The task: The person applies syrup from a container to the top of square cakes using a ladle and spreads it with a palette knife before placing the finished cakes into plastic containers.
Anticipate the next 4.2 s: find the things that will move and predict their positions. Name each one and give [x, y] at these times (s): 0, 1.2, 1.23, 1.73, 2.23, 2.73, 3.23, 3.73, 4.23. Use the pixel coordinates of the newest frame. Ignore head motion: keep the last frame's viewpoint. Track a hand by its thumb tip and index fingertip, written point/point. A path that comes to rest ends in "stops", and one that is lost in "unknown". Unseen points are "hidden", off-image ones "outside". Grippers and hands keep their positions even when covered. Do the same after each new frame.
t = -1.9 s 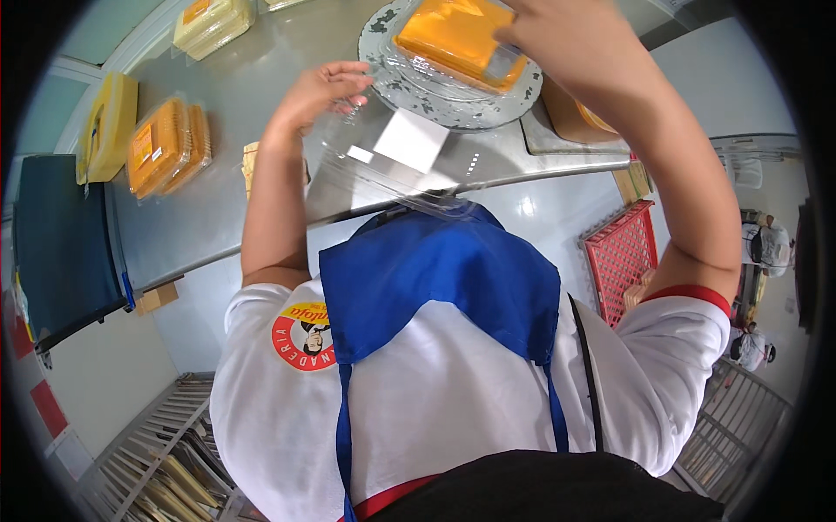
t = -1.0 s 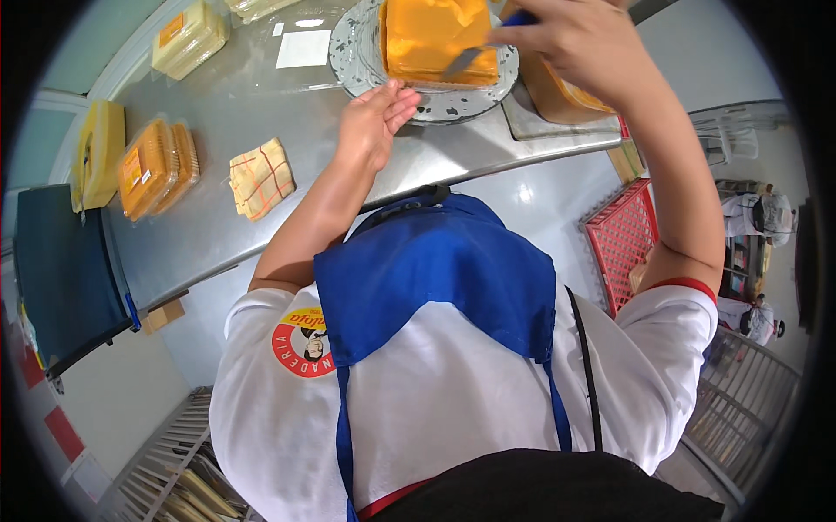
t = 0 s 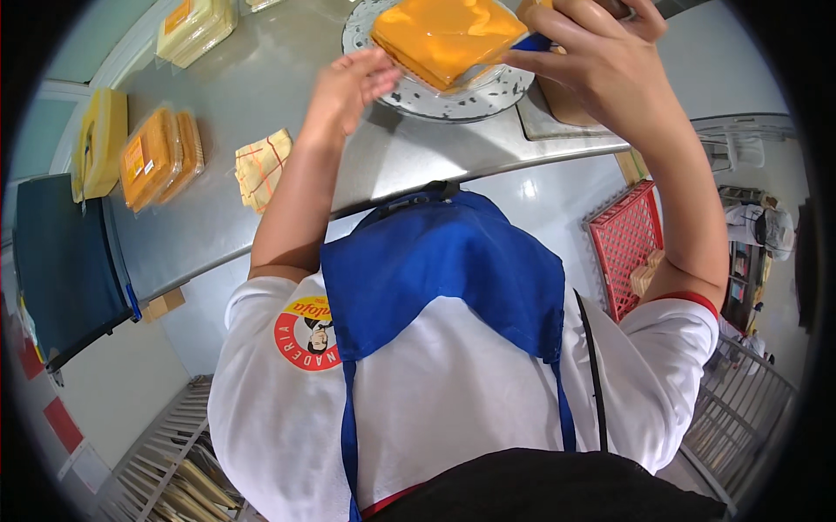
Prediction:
orange cake in clear clamshell container: [447, 37] [440, 35] [443, 34] [429, 24] [437, 24] [429, 28] stops
blue-handled palette knife: [512, 51] [450, 35] [466, 38] [509, 29] [535, 18] [488, 24] [529, 16] [468, 28] outside
left hand: [378, 54]/[386, 57] [380, 75]/[385, 79] [380, 74]/[385, 78] [407, 71]/[410, 77] [400, 68]/[403, 75] [397, 73]/[399, 79] [402, 74]/[403, 80] [403, 74]/[406, 81] [409, 80]/[411, 88]
right hand: [542, 60]/[522, 59] [477, 9]/[471, 13] [501, 17]/[491, 21] [560, 34]/[531, 32] [588, 19]/[566, 8] [537, 11]/[507, 4] [587, 12]/[558, 5] [523, 5]/[492, 5] outside

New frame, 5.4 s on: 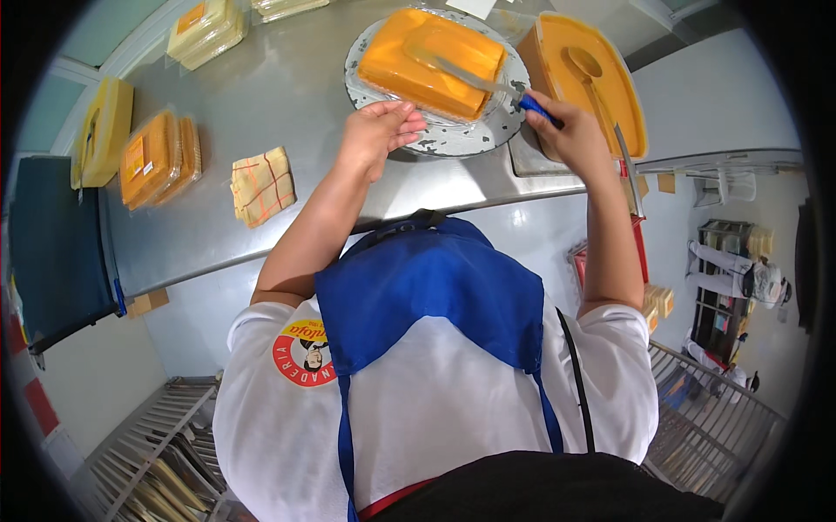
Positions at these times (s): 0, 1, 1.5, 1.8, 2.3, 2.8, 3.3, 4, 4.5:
orange cake in clear clamshell container: [431, 64] [430, 64] [432, 63] [433, 63] [446, 68] stops
blue-handled palette knife: [494, 87] [461, 82] [494, 88] [526, 71] [524, 79] [506, 72] [521, 58] [506, 122] [502, 120]
left hand: [409, 104]/[411, 109] [413, 105]/[416, 110] [413, 105]/[416, 111] [413, 107]/[417, 112] [367, 113]/[375, 116] [400, 103]/[401, 109] stops
right hand: [530, 115]/[532, 94] [494, 104]/[497, 80] [535, 113]/[539, 90] [556, 110]/[564, 91] [555, 118]/[566, 102] [528, 108]/[538, 87] [542, 93]/[555, 75] [550, 151]/[558, 126] [543, 156]/[551, 129]

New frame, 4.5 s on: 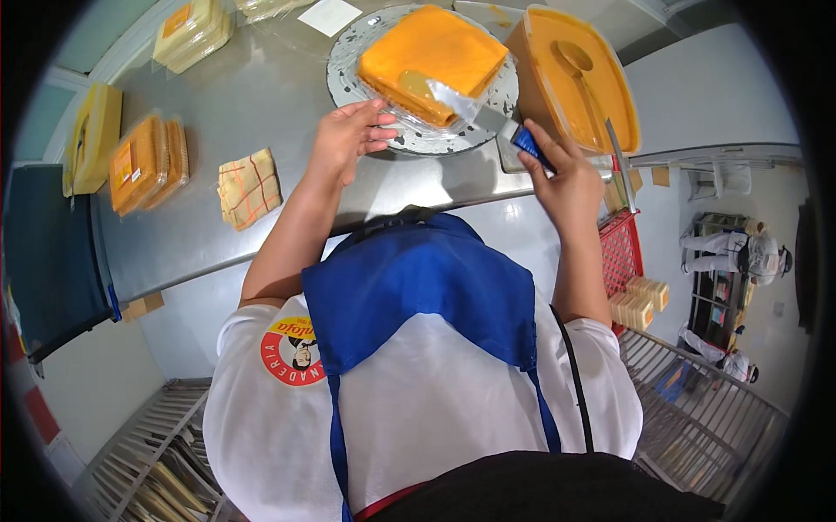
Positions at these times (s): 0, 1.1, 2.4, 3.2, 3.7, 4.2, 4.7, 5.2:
blue-handled palette knife: [483, 116] [584, 55] [460, 118] [385, 84] [402, 89] [361, 80] [420, 114] [477, 86]
left hand: [379, 102]/[384, 108] [404, 62]/[408, 60] [385, 88]/[390, 91] [387, 85]/[390, 89] [383, 85]/[386, 88] [383, 85]/[387, 88] [357, 56]/[363, 64] [365, 86]/[370, 90]
right hand: [527, 152]/[535, 124] [620, 104]/[618, 85] [513, 116]/[506, 95] [426, 54]/[443, 50] [447, 64]/[457, 61] [371, 33]/[393, 21] [486, 110]/[473, 94] [529, 82]/[529, 69]

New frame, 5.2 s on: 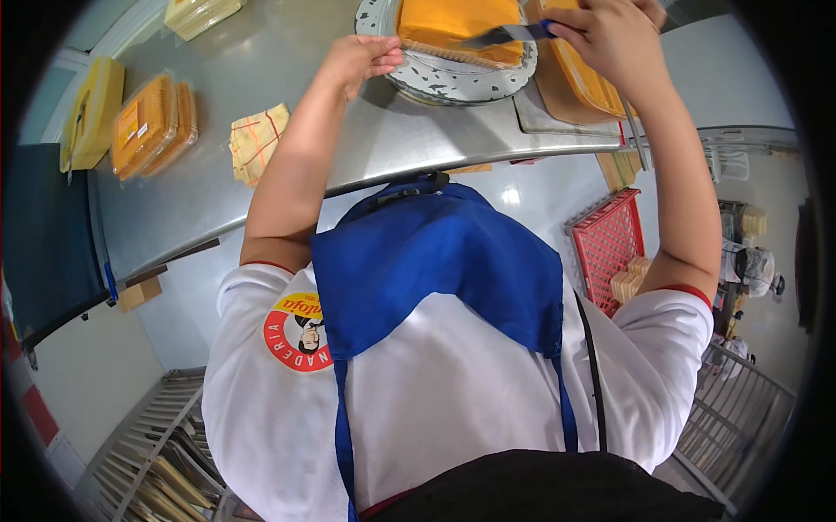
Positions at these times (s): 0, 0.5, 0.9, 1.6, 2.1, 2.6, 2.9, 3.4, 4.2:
blue-handled palette knife: [516, 33] [497, 21] [424, 9] [542, 33] [529, 28] [514, 27] [488, 18] [474, 19] [555, 37]
chipped round cake turntable: [447, 40] [445, 40] [450, 39] [448, 40] [459, 38] [466, 38] [474, 39] [474, 39] [465, 39]
left hand: [394, 39]/[397, 45] [393, 35]/[395, 42] [395, 38]/[397, 44] [369, 9]/[374, 14] [421, 53]/[420, 62] [410, 53]/[408, 61] [417, 53]/[414, 63] [413, 56]/[414, 62] [370, 20]/[375, 26]
right hand: [563, 32]/[562, 22] [550, 15]/outside outside [592, 40]/[573, 32] [583, 30]/[576, 16] [569, 19]/[559, 4] [525, 4]/outside outside [593, 43]/[581, 27]

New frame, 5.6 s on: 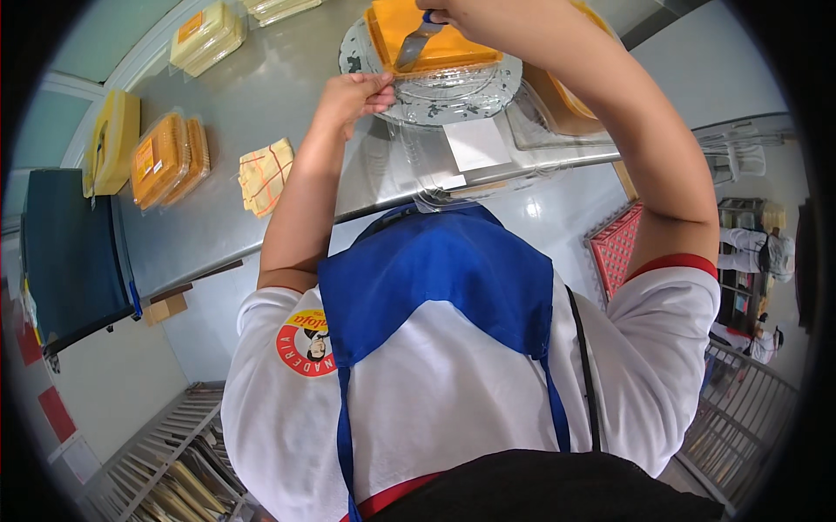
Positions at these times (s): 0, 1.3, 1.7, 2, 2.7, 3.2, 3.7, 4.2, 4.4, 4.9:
orange cake in clear clamshell container: [434, 37] [441, 37] [449, 42] [452, 45] [439, 44] [440, 23] [437, 4] [436, 3] [435, 0] [436, 8]
blue-handled palette knife: [419, 39] [516, 51] [489, 53] [455, 42] [618, 91] [608, 109] [616, 125] [631, 143] [612, 98] [606, 159]
left hand: [388, 75]/[390, 82] [465, 116]/[469, 118] [434, 90]/[444, 93] [435, 90]/[445, 94] [453, 92]/[461, 94] [442, 29]/[451, 30] outside/[444, 6] outside outside [435, 2]/[442, 11]
right hand: [450, 13]/[453, 7] [555, 44]/[549, 32] [536, 47]/[526, 33] [505, 28]/[493, 12] [616, 134]/[629, 119] [603, 156]/[617, 139] [614, 167]/[603, 166] [612, 181]/[627, 169] [602, 141]/[622, 127] [590, 201]/[609, 188]

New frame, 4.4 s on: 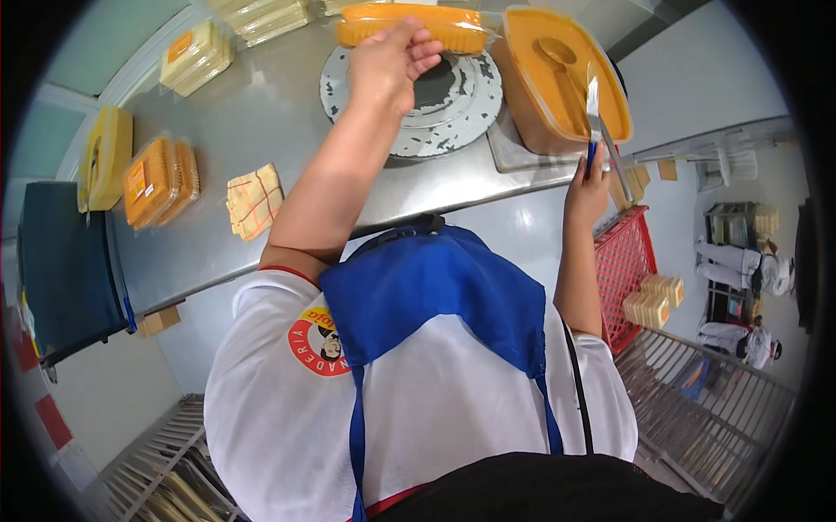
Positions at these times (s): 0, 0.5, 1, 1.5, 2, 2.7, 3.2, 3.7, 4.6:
orange cake in clear clamshell container: [410, 27] [410, 36] [408, 40] [408, 64] [409, 66] [401, 66] [406, 65] [261, 139] [156, 164]
blue-handled palette knife: [593, 117] [587, 180] [581, 155] [519, 164] [508, 137] [510, 148] stops
packaged orange cake with label: [150, 180] [150, 180] [150, 180] [150, 180] [150, 180] [150, 180] [150, 180] [150, 180] [163, 192]
packaged orange cake with label: [184, 179] [184, 179] [184, 179] [184, 179] [184, 179] [184, 179] [184, 179] [184, 179] [181, 201]
left hand: [410, 19]/[419, 28] [407, 31]/[415, 40] [389, 41]/[399, 47] [408, 125]/[415, 123] outside/[335, 10] [329, 44]/[306, 40] [356, 105]/[354, 102] [207, 203]/[208, 190] [125, 227]/[132, 216]
right hand: [583, 162]/[603, 147] [570, 222]/[590, 209] [566, 196]/[586, 183] [526, 203]/[537, 186] [517, 164]/[526, 144] [480, 78]/[479, 63] [482, 80]/[470, 67] [321, 147]/[319, 126] [167, 176]/[170, 160]

